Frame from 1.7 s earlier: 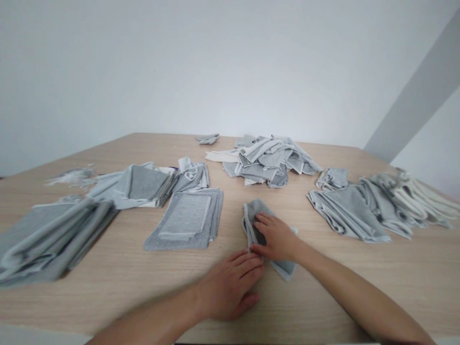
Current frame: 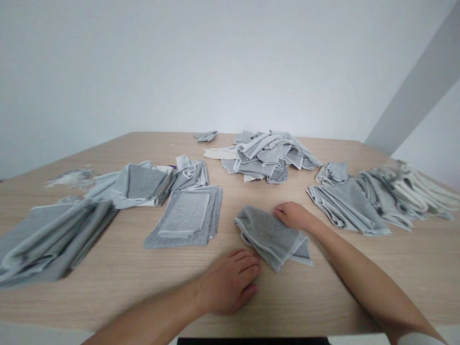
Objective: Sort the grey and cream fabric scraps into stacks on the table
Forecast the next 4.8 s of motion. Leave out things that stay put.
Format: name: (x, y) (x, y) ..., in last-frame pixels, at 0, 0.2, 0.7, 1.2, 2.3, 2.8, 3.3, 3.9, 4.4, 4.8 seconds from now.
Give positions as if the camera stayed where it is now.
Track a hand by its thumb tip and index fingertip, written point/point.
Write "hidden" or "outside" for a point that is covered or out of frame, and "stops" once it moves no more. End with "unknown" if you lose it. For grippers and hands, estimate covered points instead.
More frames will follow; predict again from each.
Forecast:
right hand: (274, 212)/(279, 219) (275, 212)/(279, 218) (280, 209)/(283, 214) (288, 201)/(290, 203) (287, 202)/(290, 203) (288, 202)/(290, 203) (287, 202)/(291, 204) (286, 202)/(289, 206) (271, 225)/(276, 226) (272, 220)/(277, 222)

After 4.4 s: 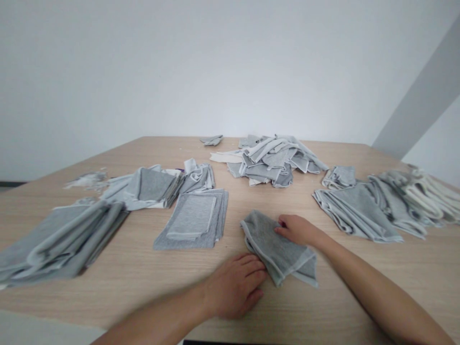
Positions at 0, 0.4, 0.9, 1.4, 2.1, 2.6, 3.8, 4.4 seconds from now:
small folded grey fabric scrap: (277, 247) (278, 244) (270, 221) (233, 209) (203, 207) (192, 207) stops
right hand: (276, 230)/(282, 230) (278, 224)/(283, 226) (276, 207)/(283, 208) (243, 192)/(247, 194) (217, 190)/(223, 192) (205, 195)/(206, 200) (269, 193)/(272, 187) (265, 187)/(269, 176)

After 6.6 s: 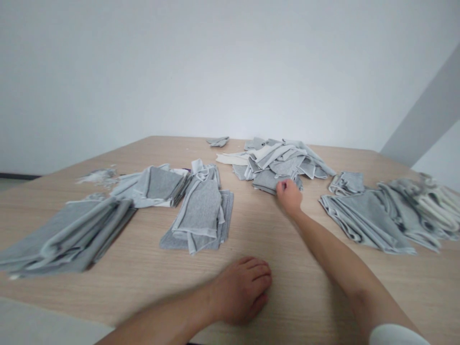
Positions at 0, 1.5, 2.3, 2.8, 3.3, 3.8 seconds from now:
large crumpled grey fabric scrap: (279, 181) (282, 179) (284, 191) (279, 192) stops
right hand: (280, 183)/(282, 186) (293, 188)/(290, 183) (275, 214)/(272, 204) (281, 183)/(279, 184) (279, 171)/(283, 159) (286, 177)/(288, 175)

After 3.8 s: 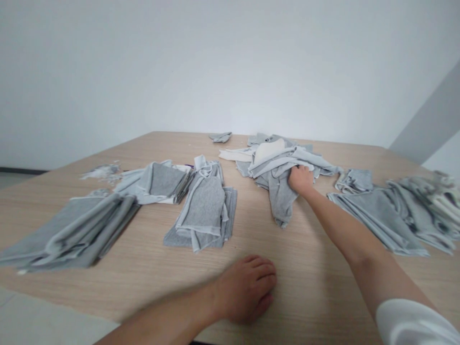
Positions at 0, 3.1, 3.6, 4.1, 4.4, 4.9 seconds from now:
large crumpled grey fabric scrap: (283, 189) (265, 210) (269, 214) (281, 210) (282, 209) (286, 205)
left hand: (272, 299)/(277, 287) (272, 298)/(274, 288) (270, 297)/(279, 280) (264, 294)/(271, 249) (263, 290)/(271, 250) (257, 271)/(266, 242)
right hand: (291, 174)/(293, 171) (271, 236)/(273, 235) (302, 192)/(301, 204) (330, 175)/(325, 188) (333, 172)/(329, 185) (345, 170)/(341, 180)

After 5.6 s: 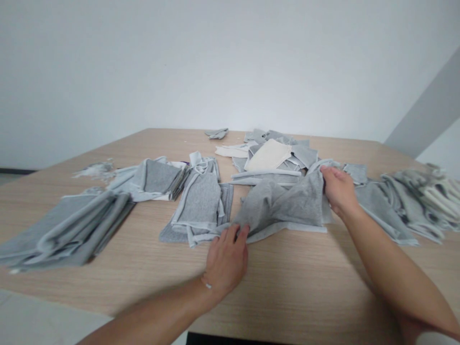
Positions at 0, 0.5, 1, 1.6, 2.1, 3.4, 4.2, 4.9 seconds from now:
large crumpled grey fabric scrap: (279, 207) (275, 212) (277, 217) (271, 217) (277, 218) (278, 200) (279, 202) (267, 210)
left hand: (241, 246)/(248, 229) (251, 252)/(247, 247) (242, 243)/(242, 239) (250, 254)/(244, 261) (244, 250)/(248, 244) (221, 225)/(220, 224) (219, 221)/(211, 217) (231, 230)/(233, 228)
right hand: (322, 167)/(321, 179) (301, 181)/(307, 194) (297, 186)/(299, 196) (271, 256)/(266, 237) (296, 211)/(289, 206) (324, 175)/(331, 174) unknown

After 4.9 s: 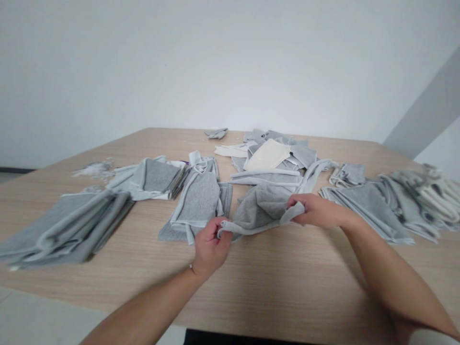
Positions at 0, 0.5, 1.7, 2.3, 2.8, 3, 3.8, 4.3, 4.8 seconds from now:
large crumpled grey fabric scrap: (264, 209) (269, 215) stops
left hand: (230, 229)/(231, 226) (243, 268)/(255, 251) (243, 272)/(254, 253) (244, 271)/(254, 253) (245, 271)/(254, 253) (245, 271)/(254, 253) (244, 271)/(254, 253) (245, 271)/(254, 253) (240, 264)/(253, 249)
right hand: (296, 220)/(289, 215) (287, 216)/(284, 213) (264, 223)/(259, 216) (264, 224)/(260, 216) (265, 223)/(260, 216) (265, 224)/(259, 216) (265, 224)/(259, 216) (266, 225)/(260, 216) (272, 222)/(263, 210)

